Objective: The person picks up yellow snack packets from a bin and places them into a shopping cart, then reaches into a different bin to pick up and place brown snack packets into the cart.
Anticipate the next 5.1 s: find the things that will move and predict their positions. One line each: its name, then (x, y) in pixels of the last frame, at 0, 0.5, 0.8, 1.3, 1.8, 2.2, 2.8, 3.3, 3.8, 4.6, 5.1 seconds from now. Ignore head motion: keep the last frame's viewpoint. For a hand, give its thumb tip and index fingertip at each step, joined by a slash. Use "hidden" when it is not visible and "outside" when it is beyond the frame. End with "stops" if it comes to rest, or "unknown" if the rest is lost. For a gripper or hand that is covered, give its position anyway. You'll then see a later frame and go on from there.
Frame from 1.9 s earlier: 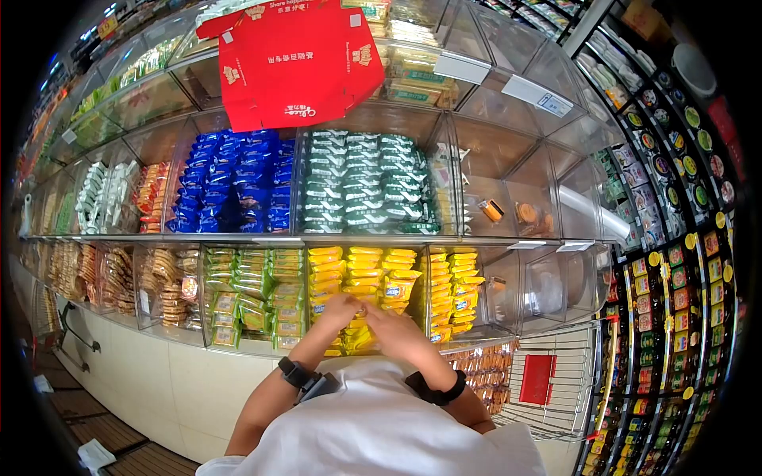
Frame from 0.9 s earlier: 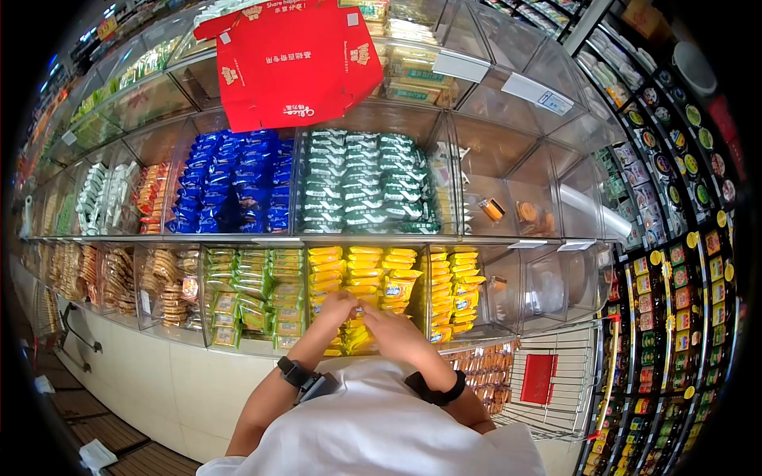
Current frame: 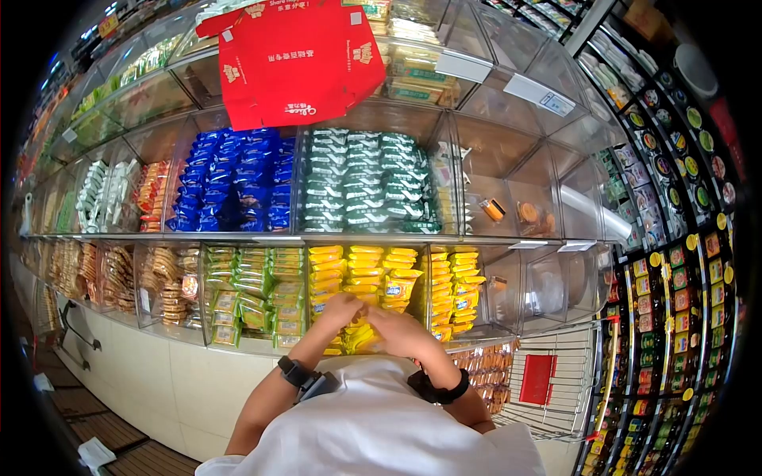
bunch of yellow snack packets: (361, 337) (359, 336) (360, 336) (360, 336) (363, 335) (368, 331) (373, 325) (372, 324) (372, 326) (366, 335) (364, 335)
right hand: (380, 340)/(371, 318) (376, 342)/(371, 320) (375, 341)/(371, 319) (377, 342)/(370, 320) (379, 347)/(370, 318) (381, 346)/(371, 308) (380, 339)/(369, 306) (379, 337)/(369, 303) (379, 338)/(370, 303) (378, 347)/(369, 312) (379, 349)/(369, 312)

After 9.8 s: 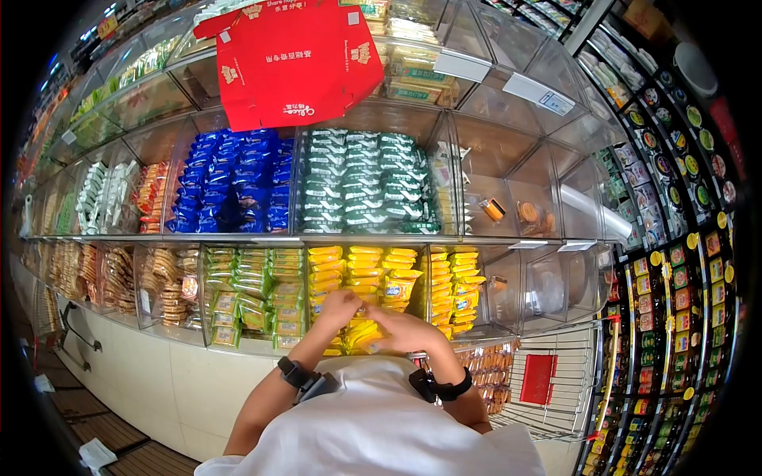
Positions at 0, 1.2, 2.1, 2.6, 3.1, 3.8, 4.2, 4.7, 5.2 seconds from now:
left hand: (356, 300)/(355, 304) (353, 294)/(359, 298) (350, 284)/(351, 281) (356, 288)/(349, 279) (362, 295)/(351, 282) (358, 298)/(353, 285) stops
right hand: (372, 346)/(366, 312) (370, 341)/(363, 309) (371, 336)/(372, 292) (372, 334)/(373, 291) (370, 334)/(367, 299) (369, 337)/(367, 309) (368, 341)/(364, 302) stops

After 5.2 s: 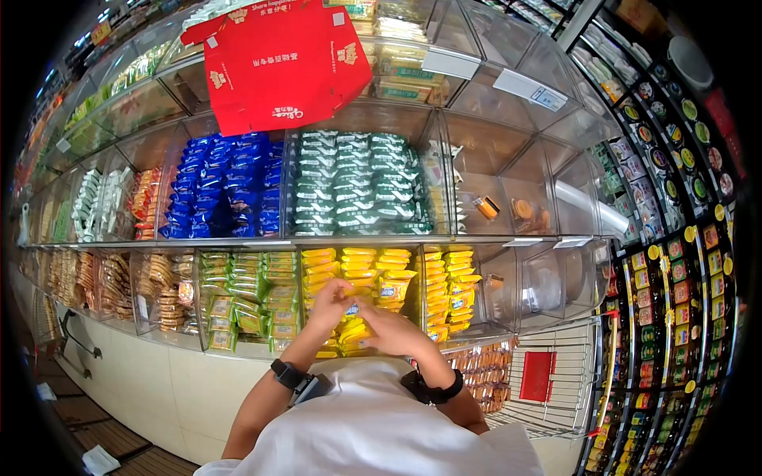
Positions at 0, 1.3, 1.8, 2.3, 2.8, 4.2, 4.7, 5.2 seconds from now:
left hand: (353, 304)/(351, 289) (350, 303)/(350, 291) (350, 305)/(350, 293) (349, 307)/(350, 296) (348, 307)/(348, 297) (356, 309)/(353, 308) stops
right hand: (365, 343)/(358, 300) (366, 344)/(358, 305) (368, 345)/(359, 306) (365, 342)/(361, 314) stops

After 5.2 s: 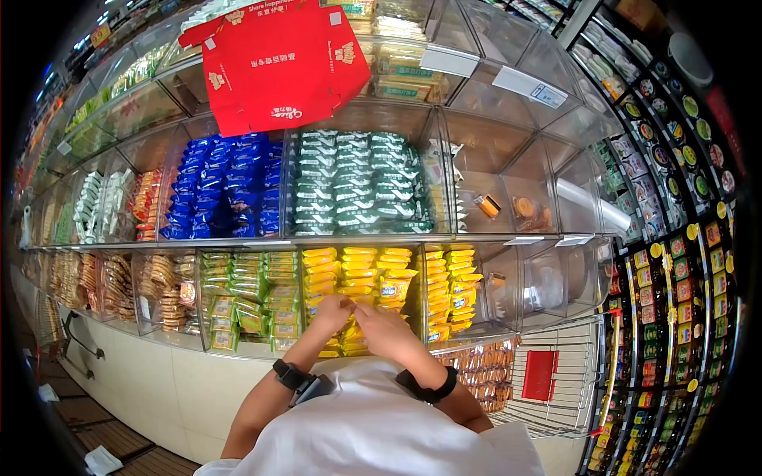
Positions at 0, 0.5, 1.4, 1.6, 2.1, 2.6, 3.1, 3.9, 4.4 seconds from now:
left hand: (354, 307)/(352, 306) (351, 303)/(349, 303) (352, 307)/(351, 308) (355, 310)/(353, 311) (355, 313)/(353, 312) (355, 310)/(353, 309) (356, 317)/(356, 314) (362, 326)/(360, 319) (361, 323)/(359, 318)
right hand: (371, 334)/(360, 314) (369, 332)/(361, 312) (366, 334)/(361, 319) (368, 334)/(362, 321) (368, 336)/(363, 321) (368, 335)/(362, 320) (364, 343)/(362, 324) (380, 357)/(366, 331) (377, 356)/(365, 330)

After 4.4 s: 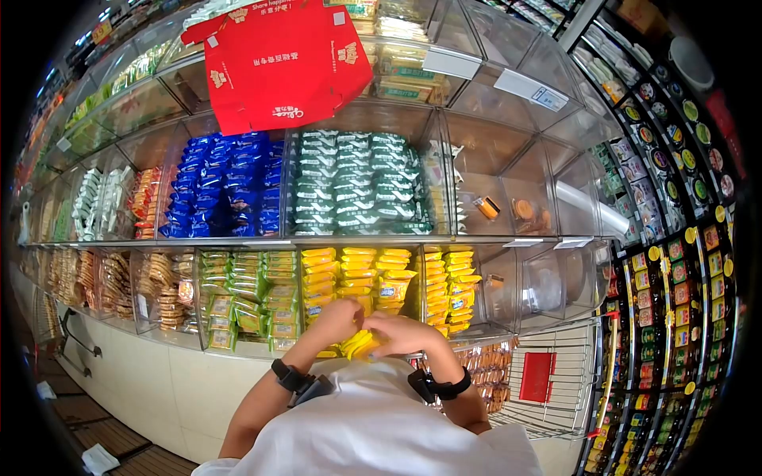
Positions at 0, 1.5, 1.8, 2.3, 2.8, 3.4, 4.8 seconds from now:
bunch of yellow snack packets: (360, 344) (357, 337) (357, 338) (360, 335) (373, 329) stops
left hand: (360, 323)/(358, 319) (353, 305)/(353, 303) (354, 306)/(354, 302) (355, 305)/(354, 303) (357, 304)/(357, 303) (356, 299)/(356, 297) (357, 294)/(356, 293)
right hand: (376, 357)/(364, 331) (372, 349)/(363, 320) (370, 348)/(362, 318) (371, 349)/(360, 321) (384, 346)/(366, 313) (388, 342)/(368, 309) (384, 339)/(364, 305)

